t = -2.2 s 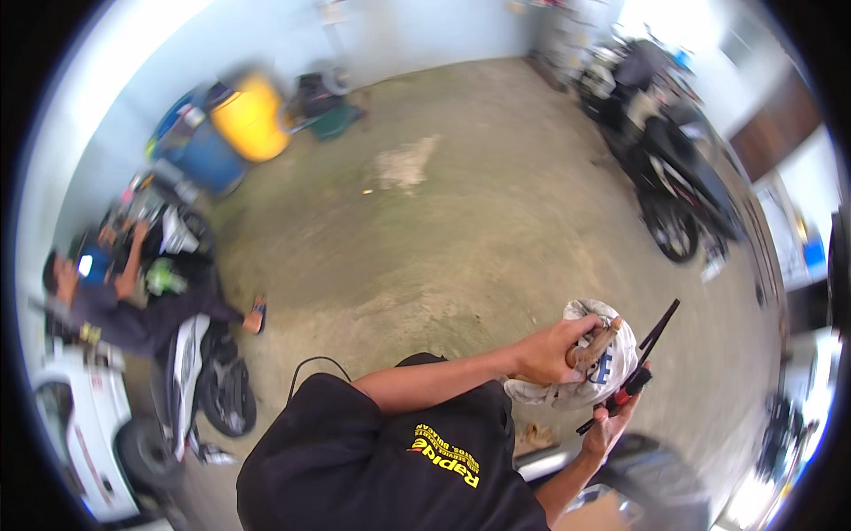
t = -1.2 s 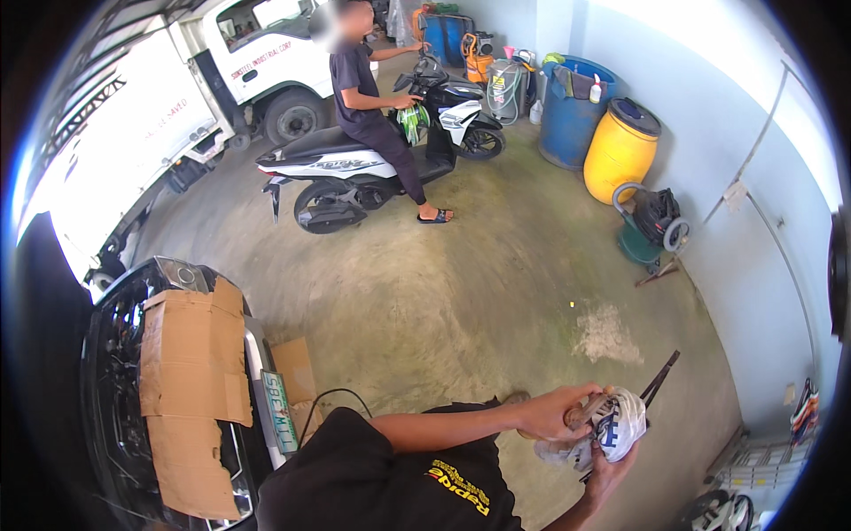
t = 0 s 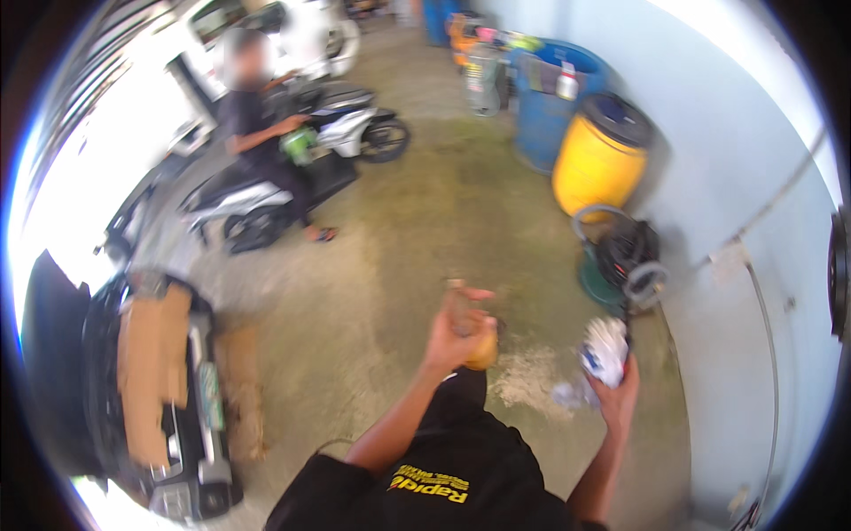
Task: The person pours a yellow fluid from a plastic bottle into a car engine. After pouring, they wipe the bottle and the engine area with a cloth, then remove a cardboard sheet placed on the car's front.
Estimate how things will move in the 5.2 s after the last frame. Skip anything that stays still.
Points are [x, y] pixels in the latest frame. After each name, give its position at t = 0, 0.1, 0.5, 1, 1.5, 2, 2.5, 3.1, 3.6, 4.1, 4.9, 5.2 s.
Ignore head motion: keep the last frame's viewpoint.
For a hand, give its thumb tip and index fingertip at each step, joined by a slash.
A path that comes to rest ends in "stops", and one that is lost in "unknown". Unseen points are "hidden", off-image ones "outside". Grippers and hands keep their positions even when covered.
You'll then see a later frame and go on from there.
plastic bottle of yellow fluid: [479, 345] [480, 302] [513, 142] [602, 81] [619, 90] [618, 98] [612, 99] [614, 105] [614, 105] [614, 105] hidden hidden
white cloth with blue print: [604, 354] [591, 306] [602, 192] [633, 152] [641, 117] [621, 116] [624, 124] [618, 129] [632, 115] [581, 104] [517, 65] [491, 96]
black tool with red handle: [628, 335] [618, 292] [624, 183] [649, 146] [653, 116] [634, 113] [639, 122] [633, 124] [632, 131] [598, 110] hidden hidden
left hand: [488, 321]/[473, 292] [479, 280]/[463, 257] [509, 132]/[496, 119] [602, 72]/[594, 62] [624, 91]/[616, 83] [615, 110]/[610, 94] [617, 111]/[605, 97] [615, 123]/[607, 131] [632, 104]/[622, 117] [590, 97]/[582, 104] [524, 61]/[504, 61] [493, 100]/[471, 105]
right hand: [588, 375]/[614, 349] [584, 326]/[605, 304] [601, 208]/[622, 198] [631, 156]/[643, 156] [639, 120]/[650, 122] [619, 115]/[628, 121] [623, 121]/[631, 130] [622, 124]/[628, 130] [626, 135]/[635, 136] [585, 114]/[580, 110] [528, 87]/[511, 87] [510, 94]/[490, 94]

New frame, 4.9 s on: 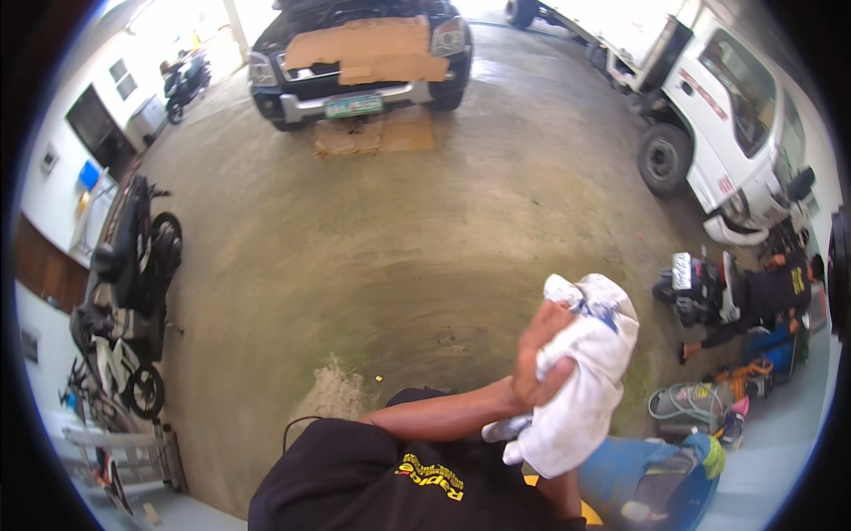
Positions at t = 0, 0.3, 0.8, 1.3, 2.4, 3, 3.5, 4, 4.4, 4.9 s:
white cloth with blue print: [582, 372] [452, 275] [422, 175] [359, 104] [285, 301] [292, 284] [239, 212] [266, 129] [262, 114] [252, 97]
left hand: [566, 373]/[571, 325] [465, 293]/[443, 247] [404, 168]/[408, 167] [360, 111]/[372, 119] [290, 294]/[299, 291] [291, 282]/[304, 280] [236, 229]/[247, 226] [262, 136]/[266, 140] [247, 120]/[250, 123] [237, 89]/[249, 94]
right hand: [531, 397]/[538, 360] [434, 300]/[432, 259] [399, 157]/[394, 138] [328, 122]/[330, 102] [281, 290]/[292, 295] [293, 273]/[302, 278] [245, 211]/[241, 215] [263, 127]/[261, 121] [279, 108]/[278, 105] [326, 76]/[327, 77]

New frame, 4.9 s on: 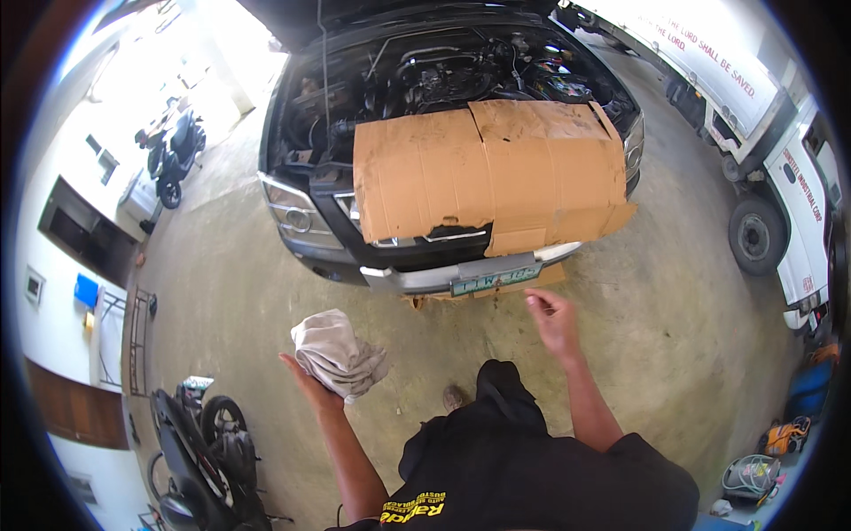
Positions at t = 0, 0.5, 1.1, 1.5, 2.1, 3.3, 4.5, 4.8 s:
white cloth with blue print: [335, 354] [368, 251] [365, 236] [369, 225] [365, 227] [360, 226] [348, 200] [351, 173]
large brown cardboard sheet: [492, 173] [492, 173] [470, 177] [471, 179] [470, 178] [481, 177] [478, 187] [473, 172]
left hand: [283, 351]/[313, 329] [350, 210]/[335, 204] [358, 205]/[352, 210] [359, 197]/[356, 202] [350, 199]/[351, 203] [346, 188]/[342, 188] [369, 153]/[354, 130] [360, 125]/[349, 116]
right hand: [531, 300]/[527, 295] [548, 206]/[560, 199] [510, 166]/[519, 151] [518, 156]/[521, 153] [516, 158]/[517, 150] [531, 122]/[533, 104] [542, 214]/[532, 199] [518, 190]/[509, 165]

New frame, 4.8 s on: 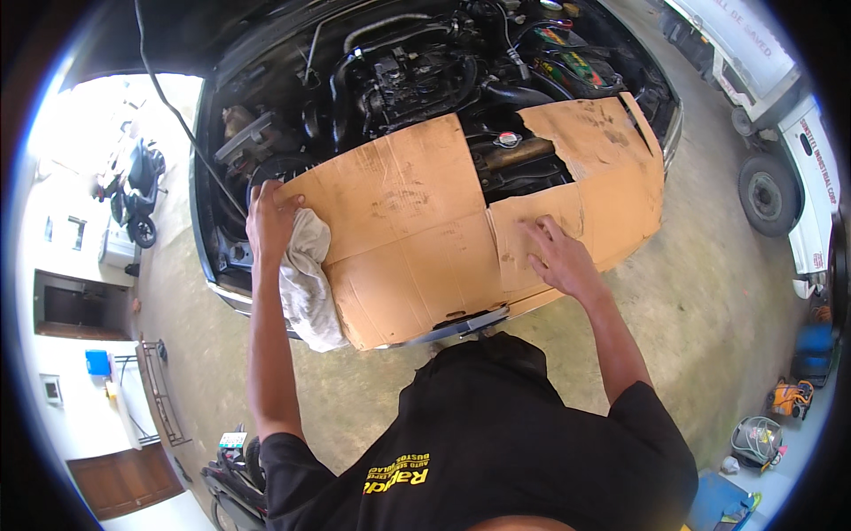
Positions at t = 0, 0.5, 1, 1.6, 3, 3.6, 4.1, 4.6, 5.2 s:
white cloth with blue print: [308, 279] [379, 363] [387, 353] [344, 373] [370, 367] [339, 365] [312, 409] [485, 452] outside
large brown cardboard sheet: [472, 223] [504, 257] [499, 257] [494, 256] [499, 236] [499, 249] [483, 271] stops
left hand: [297, 200]/[277, 188] [370, 345]/[352, 333] [380, 334]/[371, 327] [327, 344]/[325, 332] [366, 329]/[348, 292] [322, 375]/[314, 345] [273, 401]/[283, 389] outside/[624, 527] unknown
right hand: [539, 257]/[526, 225] [523, 233]/[525, 205] [495, 252]/[510, 233] [572, 138]/[561, 101] [592, 262]/[588, 223] [652, 222]/[645, 197] [358, 400]/[346, 373] [556, 440]/[569, 404] outside

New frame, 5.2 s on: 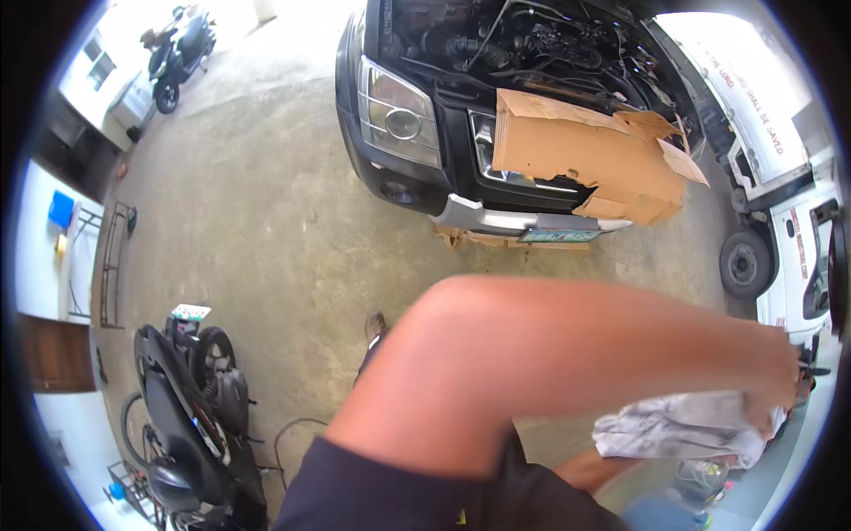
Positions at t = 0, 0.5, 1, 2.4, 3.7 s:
white cloth with blue print: [678, 427] [275, 210] [233, 222] [301, 31] outside
left hand: [752, 443]/[778, 409] [292, 241]/[332, 198] [210, 229]/[241, 212] [290, 43]/[302, 44] outside
right hand: [671, 363]/[684, 338] [258, 322]/[258, 249] [218, 258]/[226, 198] [301, 18]/[314, 11] outside

